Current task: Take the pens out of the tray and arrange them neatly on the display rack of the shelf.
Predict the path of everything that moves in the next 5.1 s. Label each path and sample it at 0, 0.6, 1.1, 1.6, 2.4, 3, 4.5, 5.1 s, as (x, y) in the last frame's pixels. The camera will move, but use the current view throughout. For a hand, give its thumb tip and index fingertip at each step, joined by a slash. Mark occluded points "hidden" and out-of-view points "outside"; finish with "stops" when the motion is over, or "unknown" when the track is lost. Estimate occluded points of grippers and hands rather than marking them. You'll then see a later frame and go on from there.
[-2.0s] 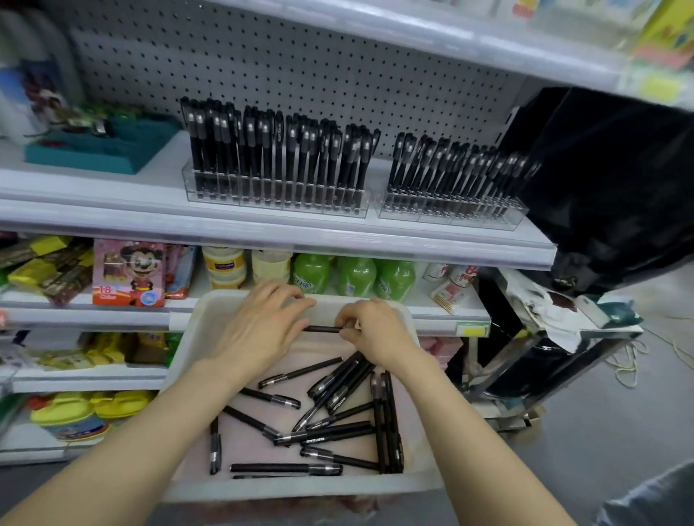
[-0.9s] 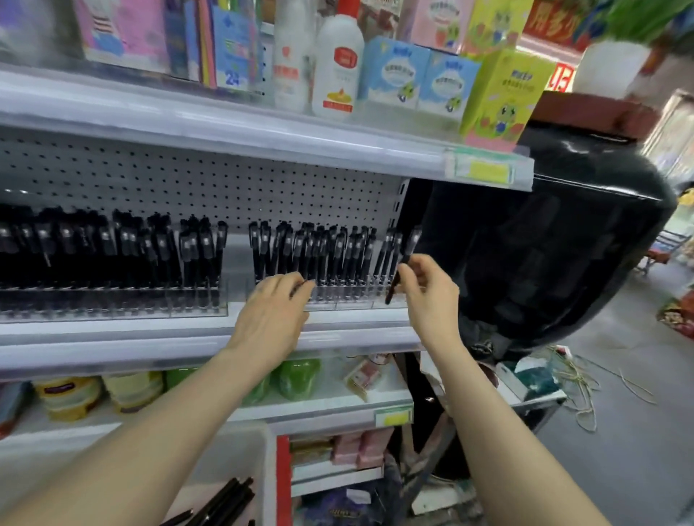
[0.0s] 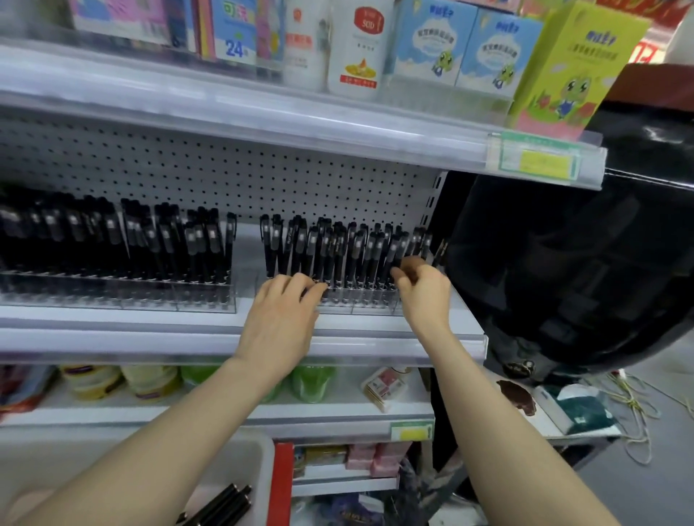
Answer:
black gel pen: (152, 521) (152, 521) (152, 521) outside (234, 404) (400, 303) hidden hidden
left hand: (311, 318)/(318, 285) (255, 351)/(264, 319) (70, 476)/(98, 425) (73, 480)/(97, 423) (182, 443)/(176, 430) (301, 325)/(302, 279) (130, 445)/(139, 415) (102, 489)/(118, 428)
right hand: (399, 264)/(400, 265) (393, 285)/(399, 275) (184, 500)/(184, 481) outside (206, 427)/(213, 418) (396, 292)/(398, 295) (279, 386)/(284, 364) outside/(185, 519)

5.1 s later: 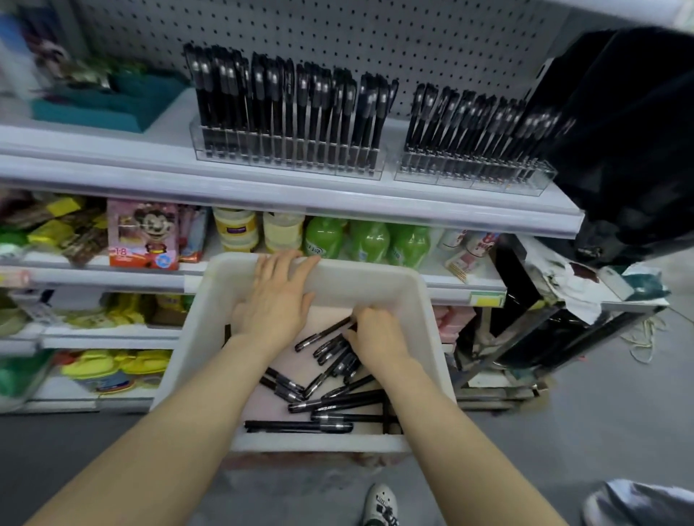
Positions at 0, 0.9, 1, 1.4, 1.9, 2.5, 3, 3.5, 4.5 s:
black gel pen: (342, 342) (375, 271) (394, 250) (475, 193) (578, 127) (548, 140) (546, 148) hidden hidden
left hand: (308, 295)/(313, 256) (305, 281)/(316, 253) (313, 272)/(322, 250) (418, 194)/(429, 166) (440, 178)/(449, 151) (437, 184)/(448, 156) (437, 183)/(450, 154) (369, 228)/(374, 202) (289, 285)/(298, 255)
right hand: (350, 329)/(357, 323) (371, 281)/(367, 278) (390, 260)/(391, 242) (477, 190)/(476, 189) (586, 123)/(585, 126) (547, 142)/(545, 144) (540, 153)/(537, 154) (454, 209)/(452, 198) (345, 325)/(338, 320)

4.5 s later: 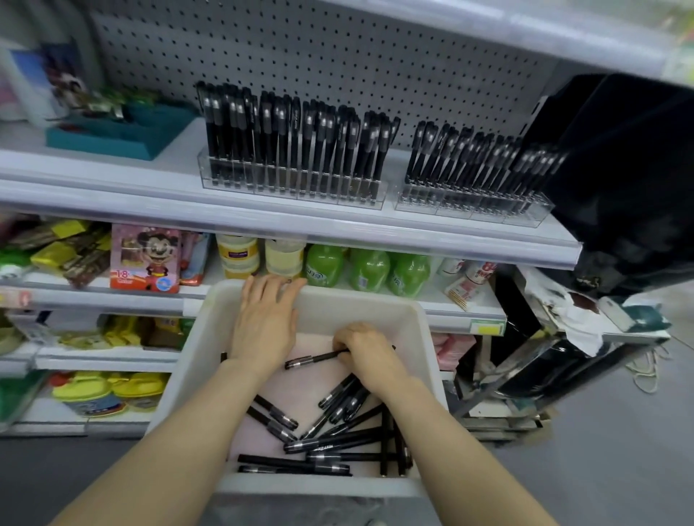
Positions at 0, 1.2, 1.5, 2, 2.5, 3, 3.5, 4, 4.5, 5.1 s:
black gel pen: (319, 358) (560, 177) (541, 171) (521, 189) hidden hidden hidden hidden hidden hidden
black gel pen: (346, 378) (346, 378) (346, 378) (346, 378) (346, 378) (346, 378) (334, 379) (351, 314) (425, 253) (587, 160)
left hand: (289, 313)/(299, 282) (452, 210)/(462, 183) (445, 215)/(459, 188) (438, 218)/(457, 187) (423, 232)/(436, 203) (309, 310)/(310, 284) (301, 326)/(310, 287) (339, 320)/(330, 315) (411, 252)/(415, 217) (455, 216)/(462, 188)
right hand: (344, 354)/(337, 349) (587, 168)/(580, 176) (563, 162)/(560, 165) (539, 187)/(537, 190) (535, 200)/(543, 186) (386, 301)/(376, 292) (375, 365)/(361, 356) (371, 315)/(368, 313) (435, 254)/(429, 248) (596, 157)/(593, 159)

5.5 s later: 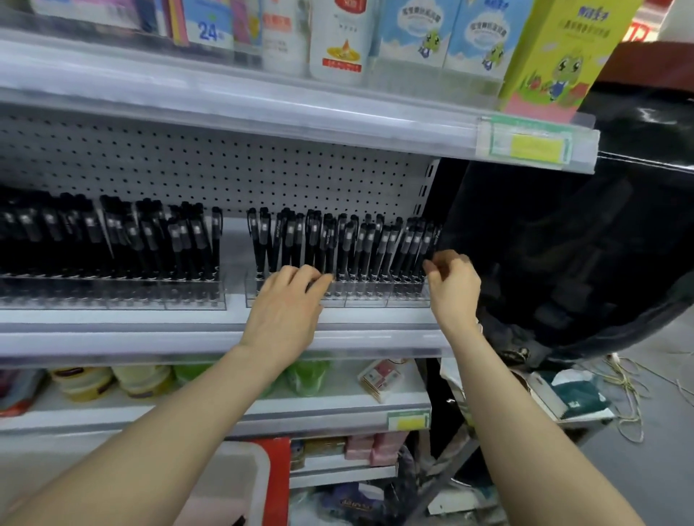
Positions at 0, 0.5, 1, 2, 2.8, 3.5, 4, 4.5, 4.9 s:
black gel pen: hidden hidden hidden outside (154, 491) (275, 228) (274, 244) hidden hidden
left hand: (314, 310)/(323, 276) (294, 320)/(300, 278) (112, 434)/(126, 398) (69, 482)/(91, 430) (66, 484)/(103, 426) (200, 319)/(226, 276) (210, 320)/(231, 285) (118, 376)/(137, 347) (70, 480)/(93, 429)
right hand: (430, 261)/(433, 261) (427, 274)/(442, 255) (231, 395)/(231, 372) outside (152, 490)/(151, 482) (273, 225)/(276, 233) (260, 250)/(267, 258) (244, 297)/(247, 281) (134, 495)/(125, 493)

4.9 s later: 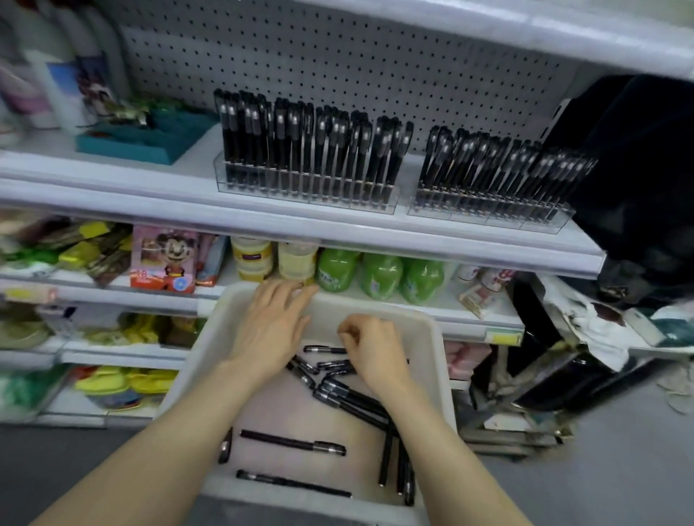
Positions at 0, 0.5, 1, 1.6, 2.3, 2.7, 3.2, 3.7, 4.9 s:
black gel pen: (331, 349) (332, 362) (371, 303) (474, 143) (447, 166) hidden hidden hidden hidden
black gel pen: (360, 366) (360, 366) (360, 366) (360, 366) (360, 366) (360, 366) (340, 378) (339, 379) (479, 146)
left hand: (303, 315)/(309, 287) (301, 317)/(311, 287) (318, 289)/(314, 290) (393, 218)/(415, 187) (397, 219)/(414, 191) (331, 252)/(339, 233) (286, 315)/(294, 286) (289, 317)/(297, 285) (398, 213)/(416, 182)
right hand: (348, 331)/(339, 330) (349, 361)/(341, 354) (375, 305)/(371, 295) (475, 142)/(476, 145) (447, 170)/(446, 173) (422, 217)/(422, 209) (344, 375)/(339, 366) (337, 380)/(333, 374) (485, 134)/(485, 133)

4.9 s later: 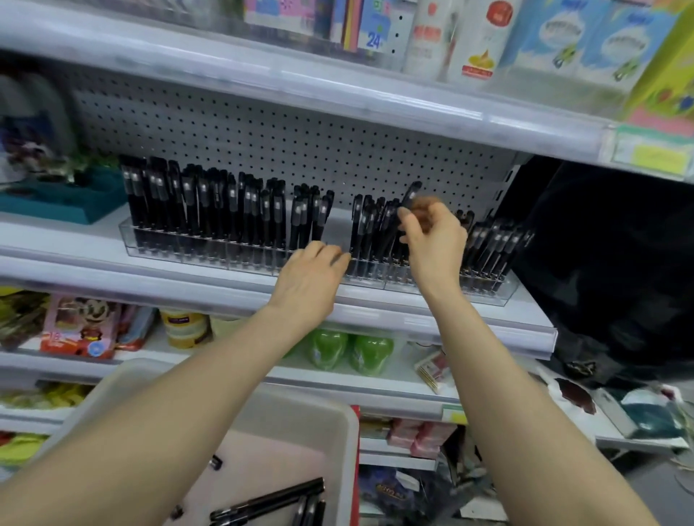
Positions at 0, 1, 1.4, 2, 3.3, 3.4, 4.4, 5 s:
black gel pen: (180, 463) (180, 463) (180, 463) (200, 445) (415, 224) (406, 232) hidden hidden
black gel pen: (159, 487) (159, 487) (159, 487) (159, 487) (159, 487) (159, 487) (159, 487) (167, 471)
left hand: (323, 283)/(343, 250) (216, 355)/(227, 337) (174, 405)/(196, 367) (174, 406)/(196, 368) (328, 282)/(346, 263) (327, 284)/(346, 263) (153, 390)/(171, 363) (144, 395)/(169, 359)
right hand: (403, 206)/(405, 205) (334, 313)/(332, 305) (228, 451)/(225, 448) (217, 445)/(219, 439) (420, 199)/(424, 197) (406, 215)/(410, 212) (226, 390)/(220, 391) (179, 478)/(188, 467)

